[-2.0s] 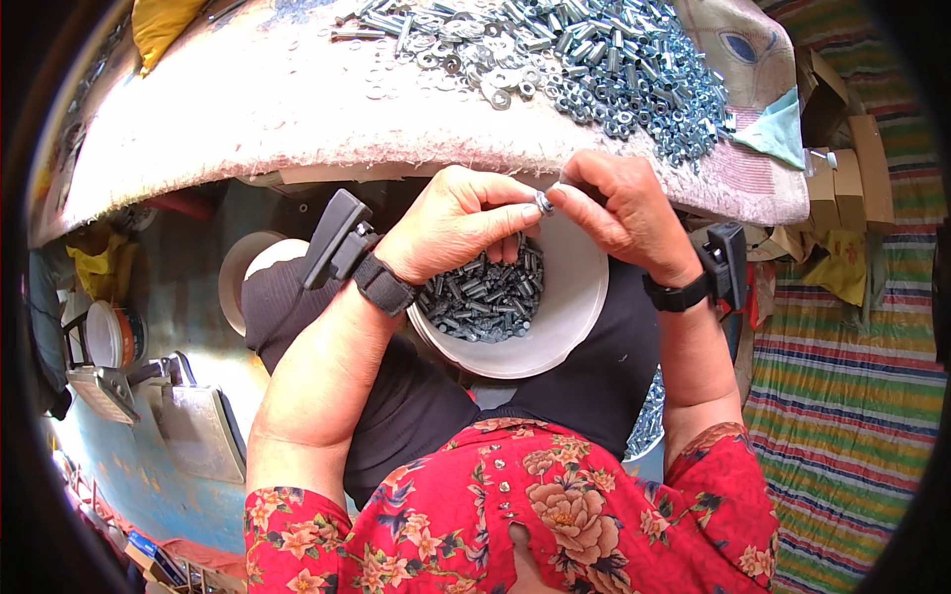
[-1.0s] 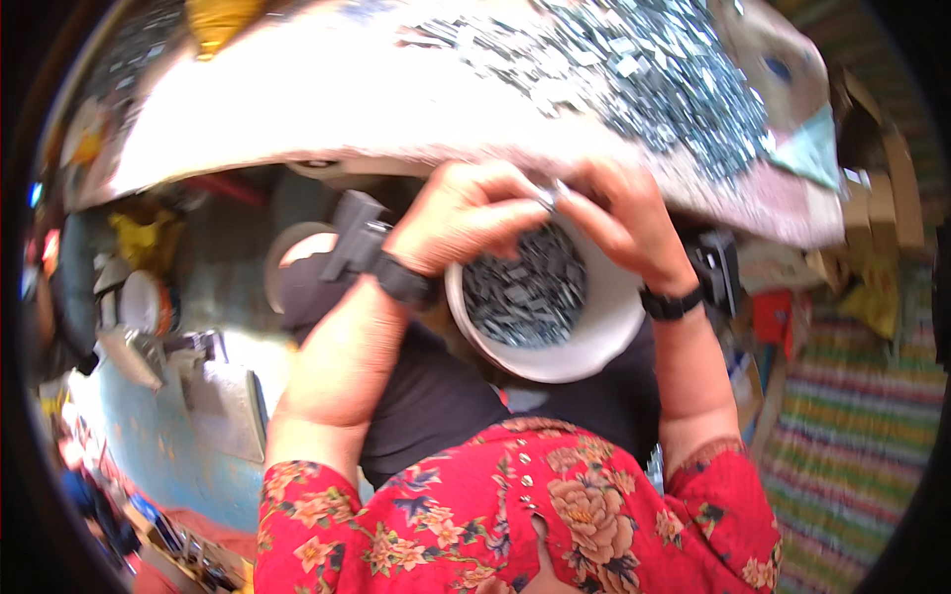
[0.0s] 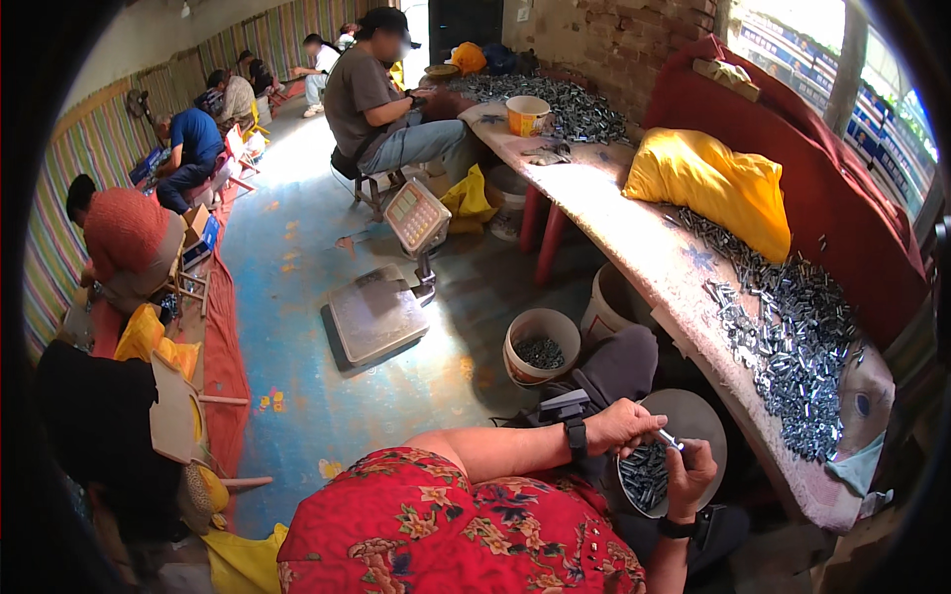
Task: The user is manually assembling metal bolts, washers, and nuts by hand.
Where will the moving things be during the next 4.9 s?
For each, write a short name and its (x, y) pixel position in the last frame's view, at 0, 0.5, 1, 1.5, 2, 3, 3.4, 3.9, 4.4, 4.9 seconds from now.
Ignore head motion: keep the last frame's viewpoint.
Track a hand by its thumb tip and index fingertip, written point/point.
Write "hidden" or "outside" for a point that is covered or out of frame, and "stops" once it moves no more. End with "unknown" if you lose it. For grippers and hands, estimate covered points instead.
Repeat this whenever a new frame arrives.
steel bolt: hidden hidden hidden hidden hidden (679, 385) (712, 414) (693, 414) (676, 393) (665, 392)
metal sleeve: hidden hidden hidden hidden hidden (784, 353) (737, 412) (700, 414) (674, 394) (664, 393)
left hand: (665, 416)/(650, 439) (665, 419)/(653, 438) (657, 426)/(643, 438) (670, 437)/(661, 441) (706, 294)/(714, 291) (673, 389)/(677, 389) (704, 416)/(708, 416) (688, 423)/(703, 405) (674, 400)/(680, 393) (663, 399)/(669, 393)
right hand: (676, 444)/(681, 447) (674, 457)/(686, 441) (665, 444)/(671, 445) (686, 452)/(680, 454) (686, 468)/(684, 468) (776, 362)/(782, 352) (740, 417)/(744, 407) (700, 411)/(702, 421) (736, 364)/(744, 365) (738, 360)/(739, 359)

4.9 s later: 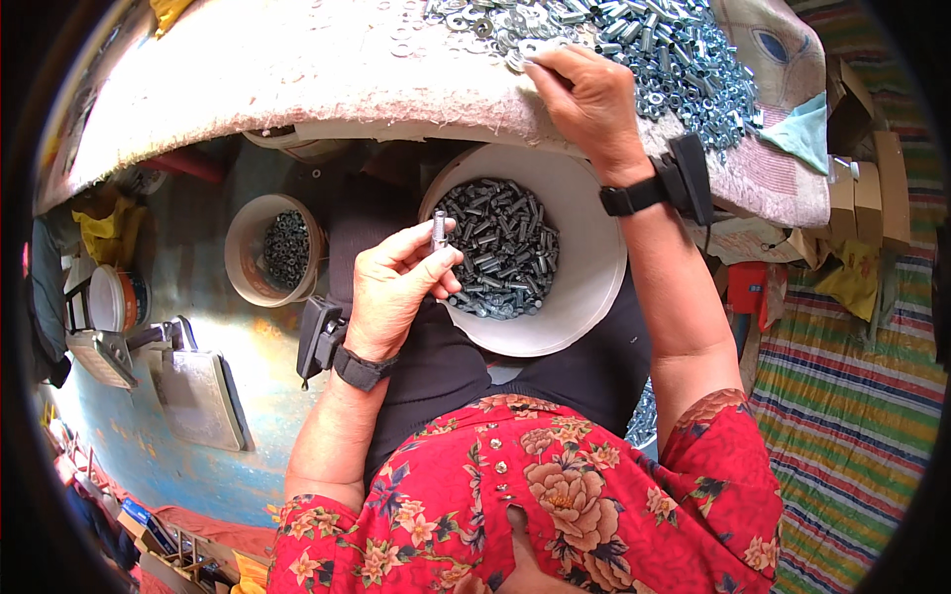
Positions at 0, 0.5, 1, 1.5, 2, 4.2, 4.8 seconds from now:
steel bolt: (440, 233) (432, 236) (492, 224) (514, 225) (427, 197) (510, 215) (505, 213)
metal sleeve: (440, 238) (433, 241) (489, 229) hidden hidden hidden hidden
flat washer: hidden hidden (511, 207) (523, 226) (427, 200) (511, 218) hidden
left hand: (448, 256)/(448, 223) (438, 256)/(443, 227) (491, 245)/(492, 214) (517, 245)/(519, 212) (439, 219)/(436, 192) (510, 237)/(516, 220) (504, 235)/(511, 219)
right hand: (532, 69)/(533, 65) (489, 53)/(502, 51) (526, 207)/(512, 194) (553, 220)/(528, 211) (472, 50)/(477, 44) (669, 106)/(665, 93) (659, 110)/(661, 98)

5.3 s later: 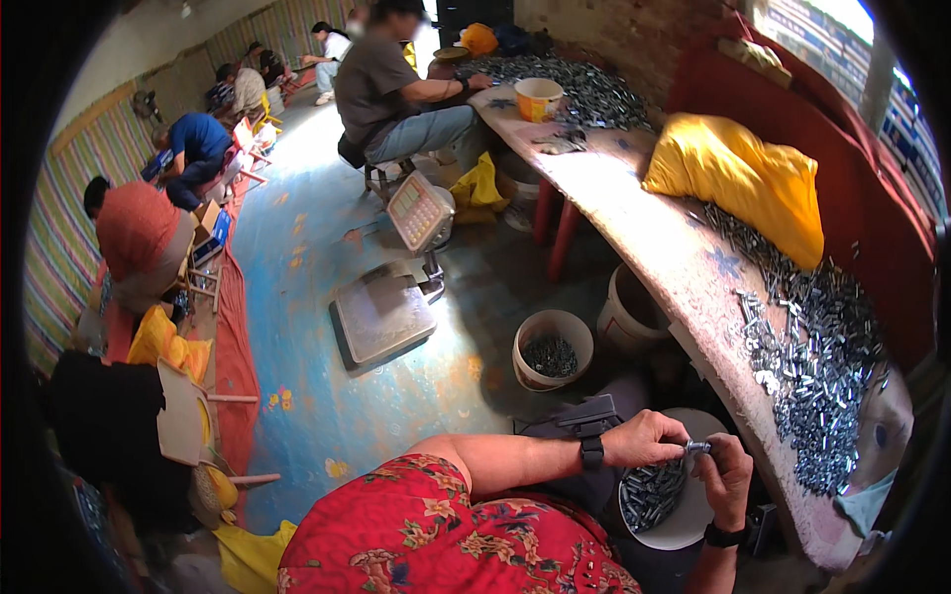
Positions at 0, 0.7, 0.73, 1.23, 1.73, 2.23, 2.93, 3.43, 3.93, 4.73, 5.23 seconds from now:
steel bolt: (692, 447) (674, 460) (674, 461) (685, 457) (682, 469) (689, 471) (701, 419) (683, 472) hidden hidden hidden
hex nut: (704, 447) (683, 461) (684, 461) (695, 455) (694, 468) (698, 469) (708, 418) (689, 472) hidden hidden hidden
left hand: (680, 453)/(686, 448) (666, 462)/(673, 455) (665, 461)/(673, 453) (674, 461)/(683, 455) (672, 466)/(681, 470) (680, 473)/(687, 474) (694, 432)/(698, 436) (675, 475)/(677, 478) (720, 412)/(728, 401) (731, 292)/(729, 283) (714, 290)/(713, 283)
right hand: (704, 456)/(708, 445) (688, 460)/(695, 458) (689, 458)/(697, 458) (695, 465)/(700, 448) (692, 473)/(697, 459) (701, 472)/(711, 466) (692, 522)/(695, 470) (688, 477)/(693, 469) (707, 494)/(702, 502) (701, 470)/(706, 470) (746, 347)/(767, 337)

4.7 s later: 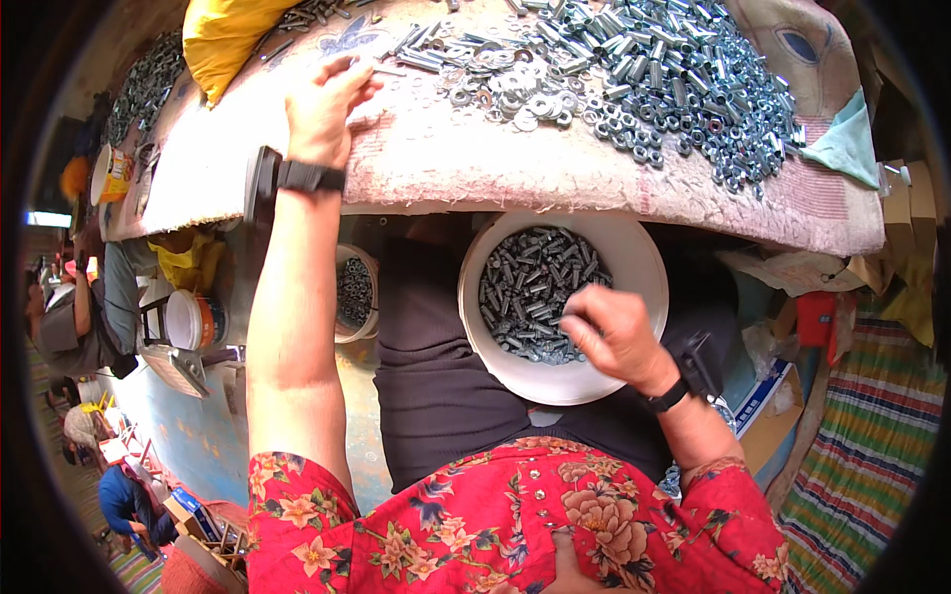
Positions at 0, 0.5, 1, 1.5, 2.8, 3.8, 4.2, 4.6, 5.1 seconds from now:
steel bolt: (386, 71) (356, 102) (360, 101) (366, 100) (449, 284) (381, 282) (434, 267) (544, 249) (579, 120)
metal sleeve: hidden hidden hidden (546, 10) (471, 283) (383, 291) (437, 281) (542, 258) (579, 126)
flat washer: hidden hidden hidden hidden hidden hidden (427, 233) (566, 227) (593, 193)
left hand: (362, 72)/(354, 62) (333, 106)/(326, 97) (333, 107)/(326, 100) (343, 100)/(334, 93) (437, 303)/(439, 274) (370, 300)/(382, 279) (421, 286)/(442, 268) (528, 259)/(547, 239) (582, 120)/(584, 114)
right hand: (564, 321)/(572, 313) (459, 99)/(480, 50) (498, 37)/(498, 13) (541, 16)/(543, 3) (446, 293)/(456, 292) (407, 133)/(434, 130) (446, 229)/(449, 222) (571, 225)/(574, 218) (596, 118)/(593, 122)

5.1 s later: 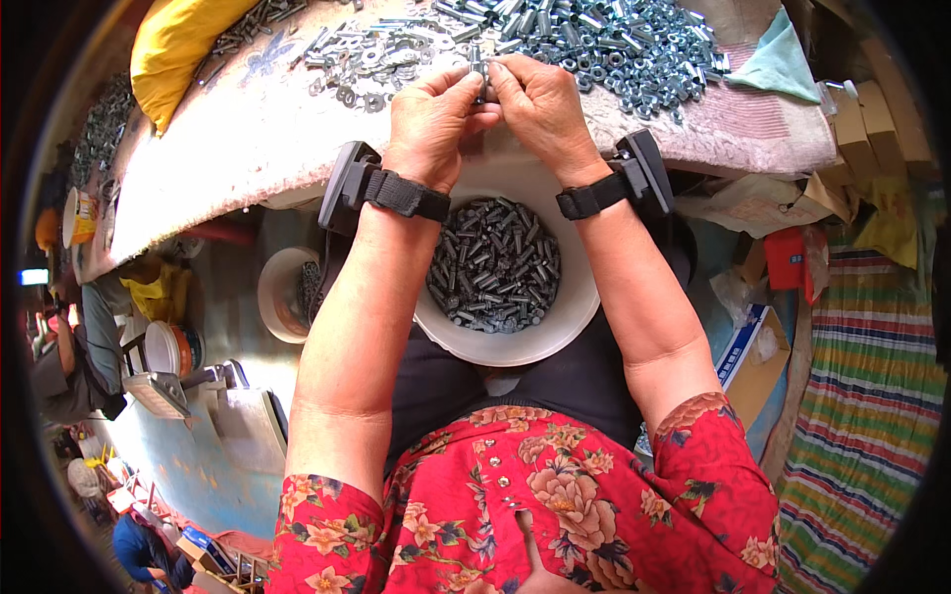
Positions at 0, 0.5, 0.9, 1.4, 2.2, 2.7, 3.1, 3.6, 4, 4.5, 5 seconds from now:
steel bolt: (478, 74) (465, 82) (480, 132) (492, 191) (488, 192) (490, 226) (480, 203) (484, 229) (489, 255) (436, 215) (502, 271)
metal sleeve: (480, 80) (468, 90) (479, 142) (488, 196) (486, 204) (487, 232) (477, 216) (480, 238) (461, 233) (435, 226) (496, 275)
flat washer: (493, 134) (517, 109) (533, 94) (507, 172) (490, 181) (491, 220) (481, 206) (484, 232) (465, 223) (437, 212) (503, 271)
small lock washer: hidden hidden hidden hidden (517, 127) (496, 213) (482, 202) (485, 227) (465, 219) (438, 207) hidden
hex nut: hidden hidden hidden hidden hidden hidden hidden (500, 214) (491, 253) (440, 199) (514, 264)
left hand: (480, 73)/(485, 69) (468, 83)/(469, 76) (477, 144)/(488, 134) (489, 204)/(493, 193) (469, 210)/(491, 184) (479, 237)/(492, 215) (465, 222)/(479, 208) (474, 247)/(489, 235) (482, 270)/(491, 255) (441, 234)/(455, 223) (497, 286)/(497, 275)
right hand: (492, 68)/(493, 74) (476, 76)/(473, 77) (555, 64)/(536, 66) (537, 112)/(503, 124) (526, 133)/(527, 118) (502, 218)/(498, 208) (545, 96)/(566, 84) (515, 225)/(496, 202) (499, 248)/(525, 239) (460, 480)/(409, 384) (514, 277)/(514, 259)

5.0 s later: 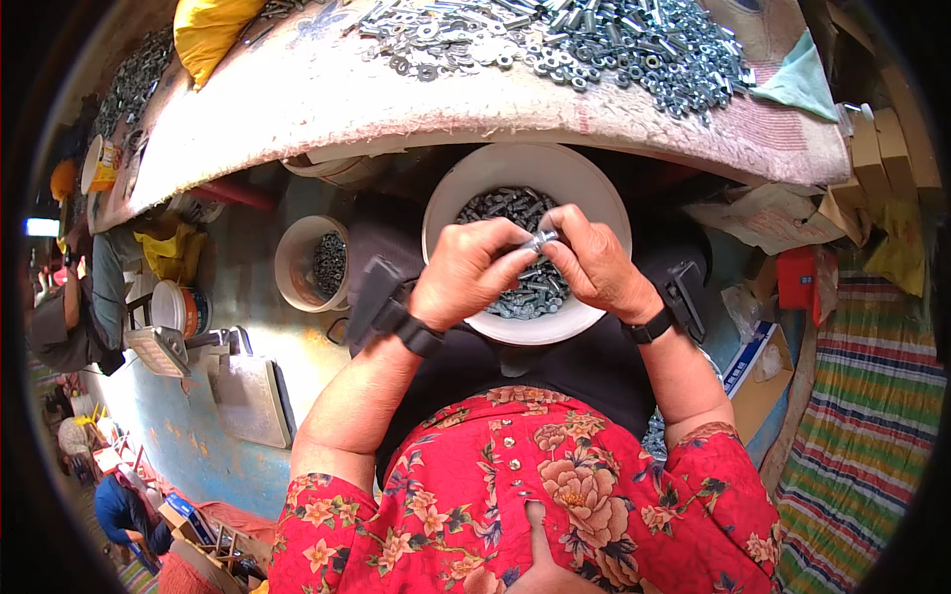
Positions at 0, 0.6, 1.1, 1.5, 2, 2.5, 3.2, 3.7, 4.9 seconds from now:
steel bolt: hidden hidden hidden hidden (315, 84) (386, 214) (453, 175) (434, 192) (443, 220)
metal sleeve: hidden hidden hidden hidden hidden hidden (483, 162) (466, 179) (429, 224)
left hand: (530, 256)/(529, 245) (431, 61)/(436, 42) (455, 85)/(455, 36) (369, 17)/(358, 11) (317, 85)/(320, 69) (362, 210)/(374, 206) (425, 176)/(439, 168) (432, 199)/(436, 177) (410, 230)/(423, 211)
right hand: (547, 248)/(548, 231) (551, 258)/(554, 249) (534, 268)/(538, 262) (553, 260)/(553, 257) (546, 191)/(545, 180) (531, 21)/(530, 19) (493, 165)/(493, 147) (478, 181)/(476, 163) (429, 233)/(442, 215)

